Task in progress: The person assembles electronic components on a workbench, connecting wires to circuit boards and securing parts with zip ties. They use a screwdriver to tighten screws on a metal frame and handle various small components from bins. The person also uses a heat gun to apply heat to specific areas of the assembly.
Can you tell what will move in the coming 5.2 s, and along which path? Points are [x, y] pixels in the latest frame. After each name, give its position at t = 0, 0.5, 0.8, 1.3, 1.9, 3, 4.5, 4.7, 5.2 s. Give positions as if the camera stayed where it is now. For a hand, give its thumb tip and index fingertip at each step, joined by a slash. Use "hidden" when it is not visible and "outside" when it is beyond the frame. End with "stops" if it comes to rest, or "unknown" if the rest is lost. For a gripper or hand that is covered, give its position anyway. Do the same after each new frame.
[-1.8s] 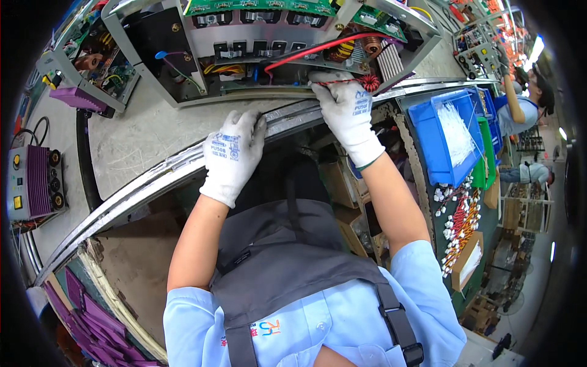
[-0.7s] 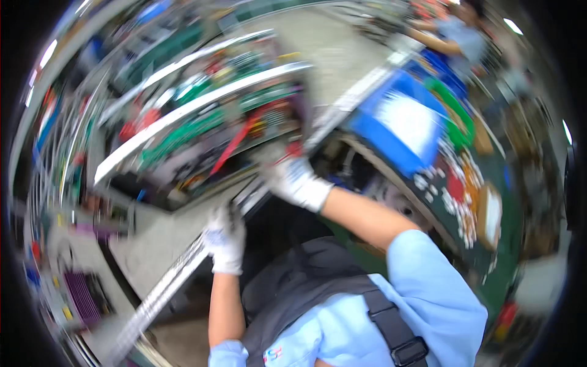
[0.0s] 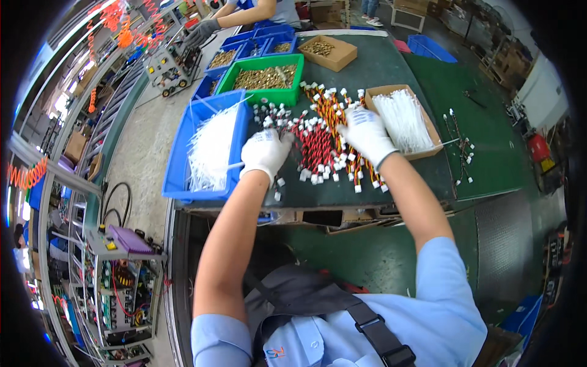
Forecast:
red, yellow and black twisted wire: hidden [347, 123] [349, 93] [275, 172] [172, 299] [123, 259] [146, 264] [148, 271] [150, 237]
thin red and black twisted wire: hidden [270, 105] [210, 113] [180, 229] [177, 325] [153, 278] [180, 323] [153, 304] [169, 325]
white zip tie: [235, 165] [213, 137] [194, 112] [160, 249] [164, 345] hidden hidden hidden [194, 332]
left hand: [287, 141]/[274, 145] [269, 113]/[266, 112] [216, 123]/[218, 120] [131, 290]/[131, 273] [173, 321]/[163, 313] [145, 246]/[136, 243] [177, 306]/[183, 304] [160, 294]/[162, 286] [163, 307]/[165, 302]
right hand: [344, 123]/[352, 118] [343, 110]/[352, 107] [352, 63]/[350, 64] [247, 74]/[242, 76] [171, 306]/[169, 303] [114, 280]/[107, 278] [177, 297]/[173, 297] [176, 301]/[177, 299] [165, 274]/[167, 270]

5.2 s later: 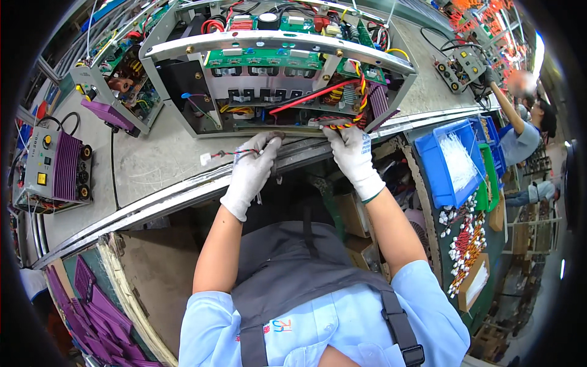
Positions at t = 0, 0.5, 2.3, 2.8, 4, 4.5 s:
red, yellow and black twisted wire: [362, 101] [372, 104] [349, 94] stops
thin red and black twisted wire: [243, 152] [245, 152] [322, 188] [368, 85] hidden hidden
left hand: [276, 139]/[282, 138] [279, 141]/[284, 140] [319, 193]/[316, 177] [366, 96]/[366, 95] [364, 140]/[362, 146] [328, 152]/[315, 143]
right hand: [325, 131]/[328, 131] [327, 126]/[328, 125] [333, 194]/[329, 184] [377, 86]/[382, 79] [366, 122]/[366, 106] [335, 134]/[324, 129]

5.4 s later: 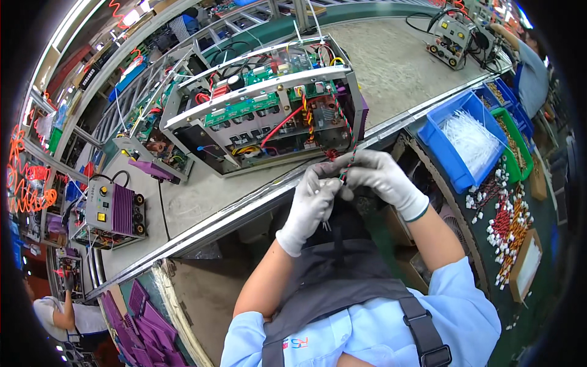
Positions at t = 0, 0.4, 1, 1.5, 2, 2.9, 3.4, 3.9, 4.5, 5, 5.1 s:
open metal chassis with circuit boards: [266, 110] [266, 110] [266, 110] [266, 110] [266, 110] [266, 110] [267, 111] [237, 135] [192, 166] [174, 166] [174, 162]
thin red and black twisted wire: [347, 128] [340, 130] [347, 113] [352, 100] [349, 99] hidden hidden hidden hidden hidden hidden
white zip tie: [326, 222] hidden hidden hidden hidden hidden hidden hidden hidden [138, 177] [136, 174]
left hand: [337, 180]/[333, 168] [309, 175]/[304, 161] [302, 181]/[302, 181] [259, 184]/[259, 184] [262, 185]/[262, 183] [234, 203]/[234, 200] [212, 155]/[200, 150] [203, 199]/[198, 201] [168, 224]/[160, 220] [214, 145]/[199, 132] [216, 145]/[198, 133]
right hand: [349, 172]/[341, 165] [318, 174]/[315, 170] [325, 161]/[319, 157] [332, 115]/[335, 119] [333, 117]/[340, 125] [366, 145]/[362, 123] [340, 114]/[358, 90] [320, 129]/[323, 109] [280, 146]/[291, 101] [234, 139]/[254, 89] [233, 138]/[252, 93]

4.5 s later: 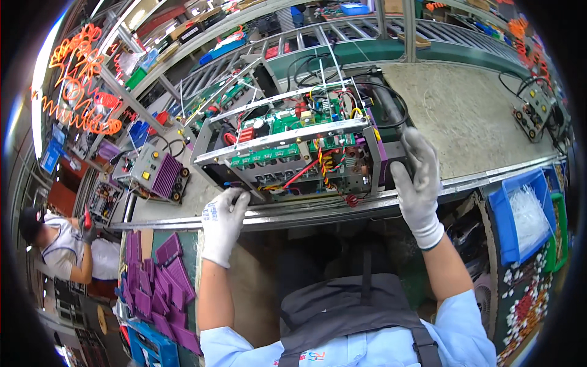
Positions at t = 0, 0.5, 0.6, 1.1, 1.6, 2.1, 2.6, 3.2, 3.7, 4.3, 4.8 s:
open metal chassis with circuit boards: [289, 151] [279, 146] [281, 142] [284, 152] stops
white zip tie: hidden [238, 142] [239, 138] [253, 142] [289, 179] [326, 216] [343, 222] [338, 180] [345, 167] [341, 203] [338, 153]
white zip tie: hidden hidden hidden hidden hidden hidden hidden [345, 231] [340, 212] [360, 182] hidden
left hand: [247, 196]/[240, 189] [331, 143]/[321, 125] [333, 144]/[320, 126] [335, 134]/[324, 121] [271, 196]/[289, 163] [324, 224]/[334, 218] [348, 234]/[351, 234] [344, 186]/[326, 160] [347, 186]/[344, 165] [350, 202]/[354, 196] [355, 148]/[360, 151]
right hand: [390, 168]/[413, 133] [348, 145]/[380, 107] [347, 143]/[375, 109] [345, 159]/[380, 116] [310, 242]/[304, 233] [332, 223]/[330, 201] [349, 226]/[343, 216] [362, 199]/[359, 196] [353, 186]/[354, 186] [382, 169]/[375, 156] [351, 115]/[348, 108]

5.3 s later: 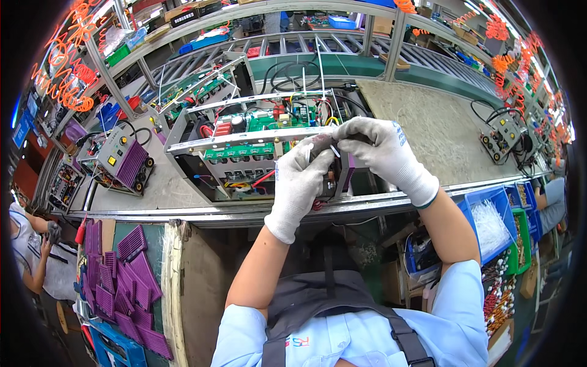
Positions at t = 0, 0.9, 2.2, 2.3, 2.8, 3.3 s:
white zip tie: [334, 150] [328, 147] [331, 164] stops
white zip tie: hidden [311, 143] [318, 181] [323, 169] [321, 185] [288, 221]
left hand: [331, 151]/[333, 145] [321, 146]/[303, 121] [278, 187]/[282, 177] [260, 163]/[264, 154] [262, 182]/[264, 174] [261, 232]/[266, 220]
right hand: [342, 146]/[339, 140] [340, 169]/[339, 164] [342, 195]/[339, 189] [345, 188]/[341, 181] [349, 198]/[345, 192] [319, 212]/[314, 199]

